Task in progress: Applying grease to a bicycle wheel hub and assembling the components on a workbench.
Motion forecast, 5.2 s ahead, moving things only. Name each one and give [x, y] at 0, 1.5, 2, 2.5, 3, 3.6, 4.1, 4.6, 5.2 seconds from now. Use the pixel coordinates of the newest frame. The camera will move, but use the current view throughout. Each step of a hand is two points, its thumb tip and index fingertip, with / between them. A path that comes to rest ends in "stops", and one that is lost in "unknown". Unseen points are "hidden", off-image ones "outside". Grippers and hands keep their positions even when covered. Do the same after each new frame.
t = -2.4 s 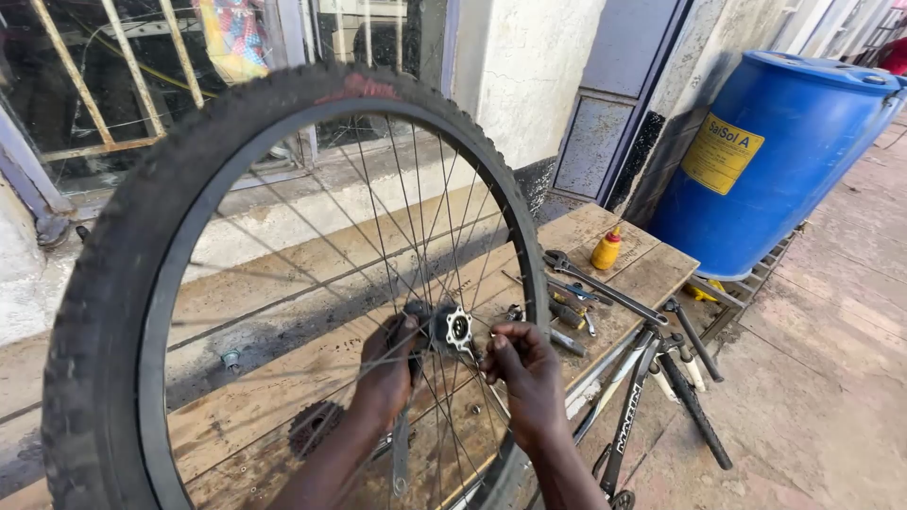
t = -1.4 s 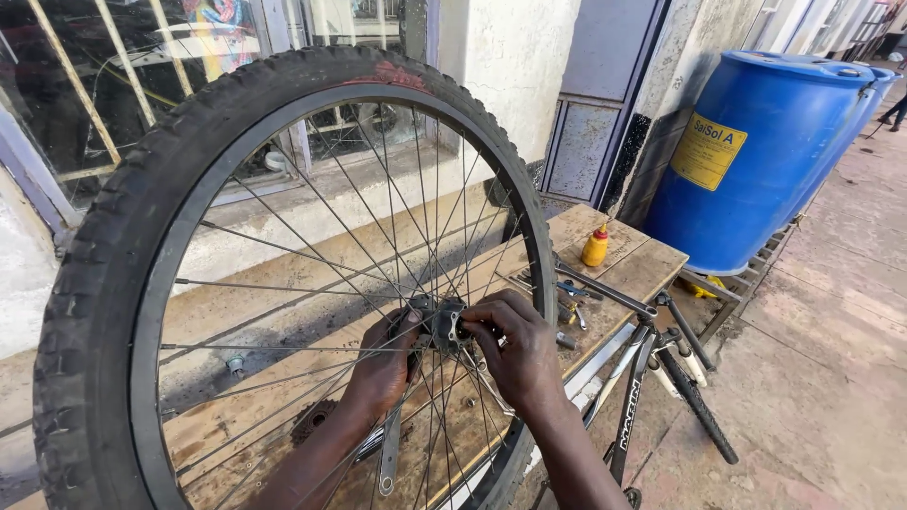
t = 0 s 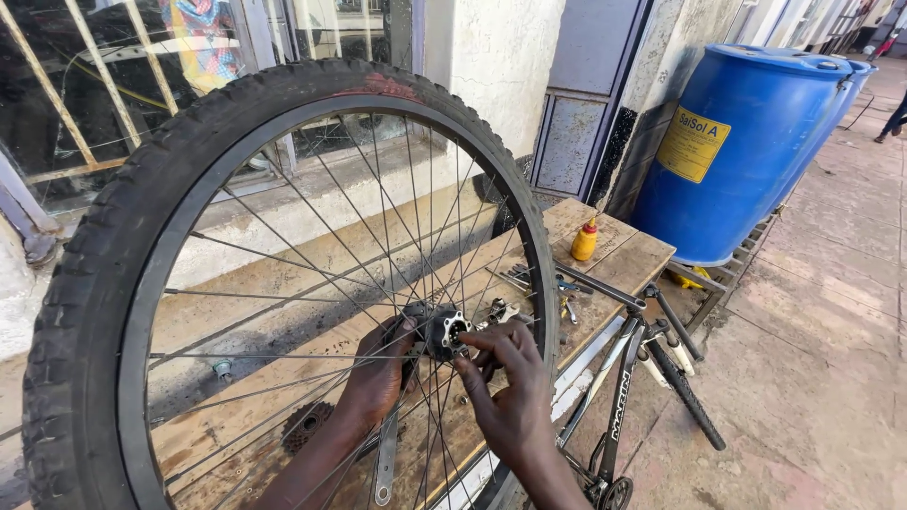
bicycle wheel with black tire: [333, 326] [326, 323] [354, 291] [494, 286] [449, 386] [444, 396] stops
flat metal cone wrench: [388, 446] [387, 450] [376, 397] hidden hidden hidden hidden hidden hidden
left hand: [414, 319]/[424, 328] [394, 327]/[408, 355] [399, 263]/[413, 271] [423, 283]/[414, 247] [432, 351]/[432, 318] [427, 366]/[442, 339] [434, 397]/[426, 331] [440, 368]/[444, 349] [437, 349]/[431, 341]
right hand: [460, 361]/[464, 341] [471, 385]/[472, 383] [545, 307]/[500, 289] [722, 321]/[624, 286] [612, 373]/[581, 372] [590, 390]/[572, 397] [593, 404]/[570, 414] [610, 405]/[597, 421] [624, 373]/[616, 383]

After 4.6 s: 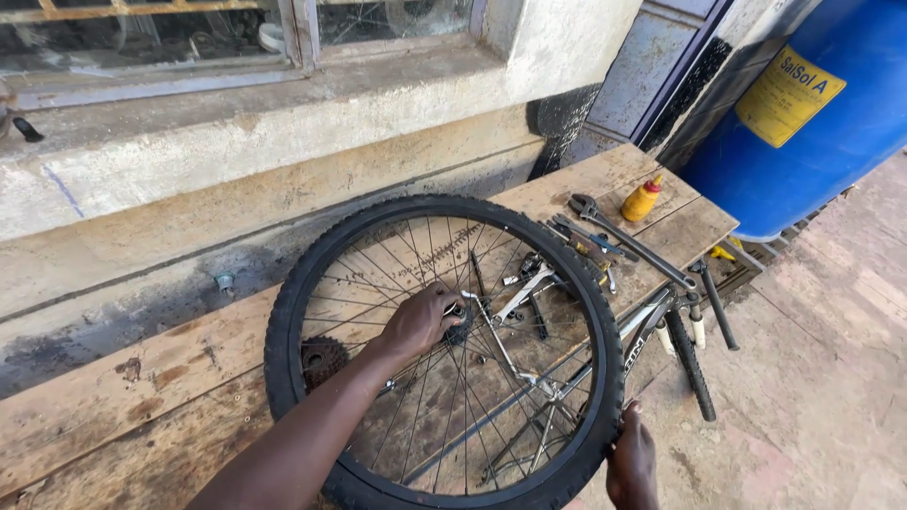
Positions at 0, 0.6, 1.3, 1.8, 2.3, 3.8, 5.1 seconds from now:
flat metal cone wrench: hidden hidden hidden [412, 394] [396, 399] [246, 509] hidden
red grease bucket with blue label: hidden hidden hidden hidden hidden outside [536, 286]
round red bucket lid: hidden hidden hidden hidden hidden outside [542, 224]
left hand: [454, 323]/[461, 302] [454, 303]/[448, 293] [422, 299]/[427, 307] [391, 321]/[417, 321] [373, 374]/[371, 366] outside [581, 269]/[569, 247]
right hand: [639, 402]/[617, 409] [661, 367]/[646, 371] [595, 390]/[596, 377] [438, 406]/[422, 408] [386, 426]/[407, 392] outside [597, 217]/[601, 220]

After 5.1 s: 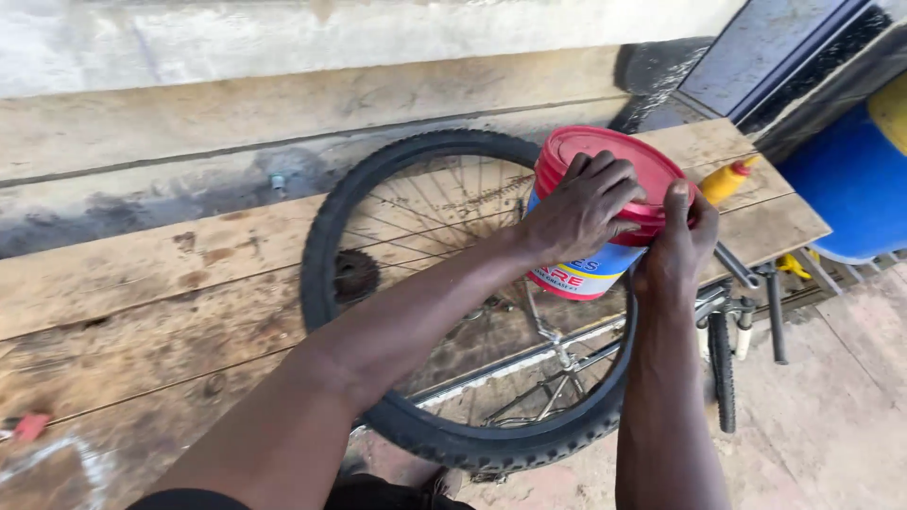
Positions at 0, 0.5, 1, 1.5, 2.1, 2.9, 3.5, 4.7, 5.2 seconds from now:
red grease bucket with blue label: [588, 241] [611, 222] [598, 206] [596, 209] [595, 207] stops
round red bucket lid: [612, 174] [634, 168] [616, 150] [622, 151] [620, 152] [613, 80] [536, 139] [523, 217] [480, 214]
left hand: [644, 229]/[638, 202] [638, 218]/[626, 205] [629, 195]/[620, 183] [641, 207]/[638, 194] [640, 205]/[632, 189] [529, 58]/[540, 81] [462, 124]/[474, 127] [453, 187]/[467, 196] [414, 200]/[437, 202]
right hand: [677, 177]/[679, 184] [673, 201]/[698, 188] [644, 214]/[666, 201] [625, 212]/[649, 217] [623, 212]/[647, 215] [642, 209]/[689, 191] [678, 221]/[667, 187] [596, 246]/[629, 232] [569, 268]/[588, 258]

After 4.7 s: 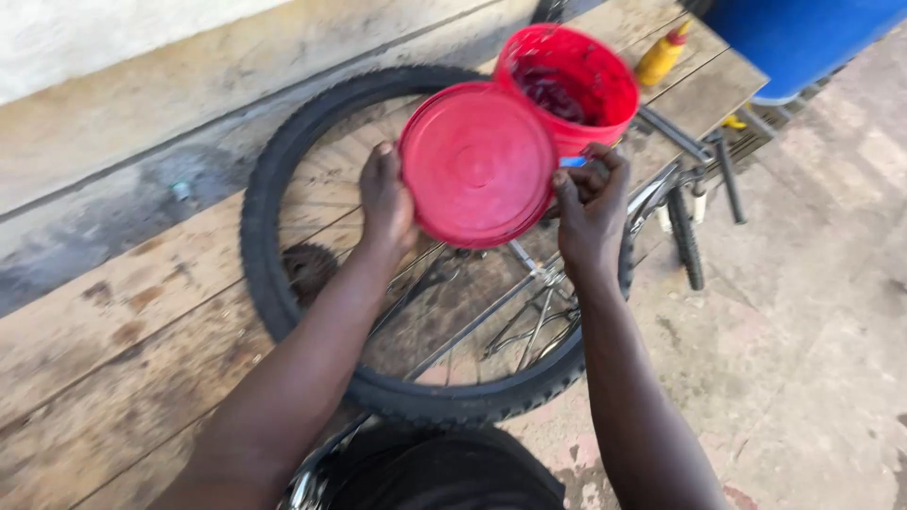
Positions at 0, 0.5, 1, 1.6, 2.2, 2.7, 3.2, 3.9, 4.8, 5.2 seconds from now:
round red bucket lid: [476, 164] [430, 172] [393, 171] [373, 160] [311, 161] [237, 208] [171, 252] [165, 261] stops
left hand: [387, 147]/[406, 154] [348, 175]/[374, 169] [333, 187]/[356, 192] [363, 192]/[313, 174] [269, 197]/[248, 174] [200, 253]/[171, 234] [154, 306]/[126, 296] [376, 243]/[367, 199] [433, 260]/[410, 205] [430, 260]/[412, 204]
right hand: [561, 174]/[593, 149] [538, 205]/[555, 188] [457, 233]/[465, 208] [446, 228]/[449, 200] [448, 233]/[448, 204] [453, 226]/[454, 204] [443, 225]/[444, 204] [421, 240]/[436, 206] [433, 236]/[437, 209] [469, 218]/[454, 202]

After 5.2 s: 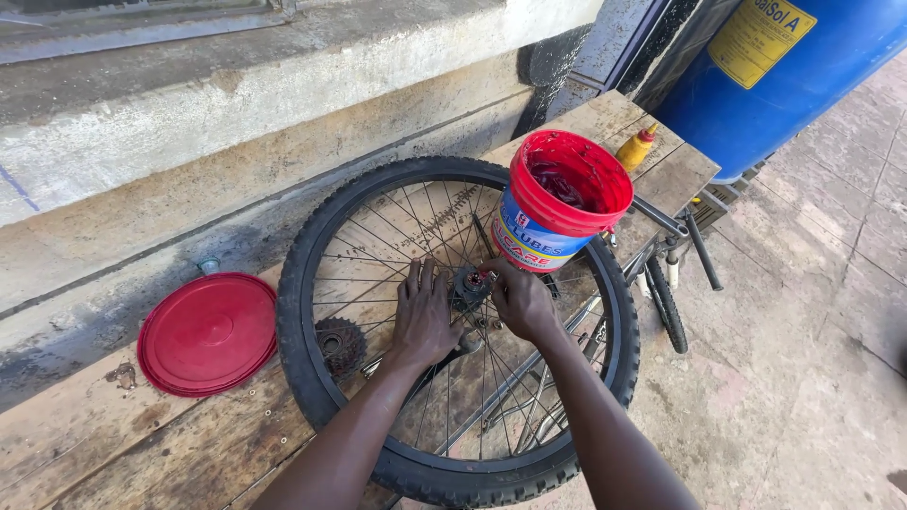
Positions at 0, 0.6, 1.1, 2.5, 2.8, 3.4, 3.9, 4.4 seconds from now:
right hand: [497, 288]/[482, 273] [502, 288]/[482, 275] [475, 305]/[486, 268] [503, 285]/[489, 279] [509, 280]/[485, 284] [502, 290]/[487, 281] [497, 276]/[485, 264] [497, 267]/[490, 278]

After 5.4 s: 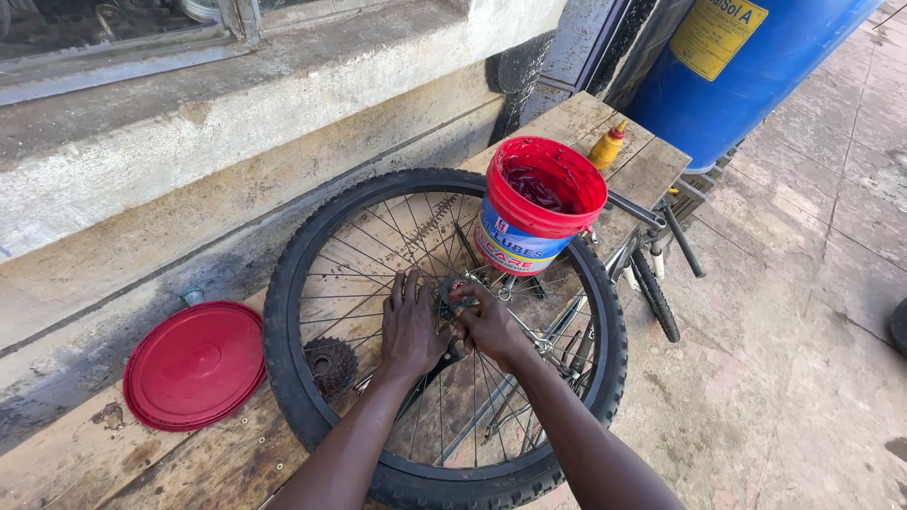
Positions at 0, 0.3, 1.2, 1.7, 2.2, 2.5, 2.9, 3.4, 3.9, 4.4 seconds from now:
bicycle wheel with black tire: [445, 333] [445, 333] [445, 333] [445, 333] [445, 333] [445, 333] [445, 333] [447, 325] [466, 303] [582, 195]
red grease bucket with blue label: [537, 208] [537, 208] [537, 208] [537, 208] [535, 212] [569, 204] [631, 172] [613, 169] stops
left hand: [450, 330]/[432, 286] [447, 331]/[431, 286] [447, 334]/[432, 290] [445, 336]/[429, 294] [451, 335]/[435, 291] [457, 333]/[433, 280] [461, 331]/[431, 283] [459, 321]/[435, 293] [465, 303]/[434, 273] [502, 237]/[464, 204]
right hand: [460, 313]/[451, 294] [467, 305]/[461, 279] [463, 320]/[457, 301] [542, 252]/[558, 234] [582, 186]/[589, 203] [623, 154]/[643, 155] [680, 143]/[715, 144] [664, 143]/[657, 175] [681, 252]/[663, 266] [866, 224]/[817, 203]

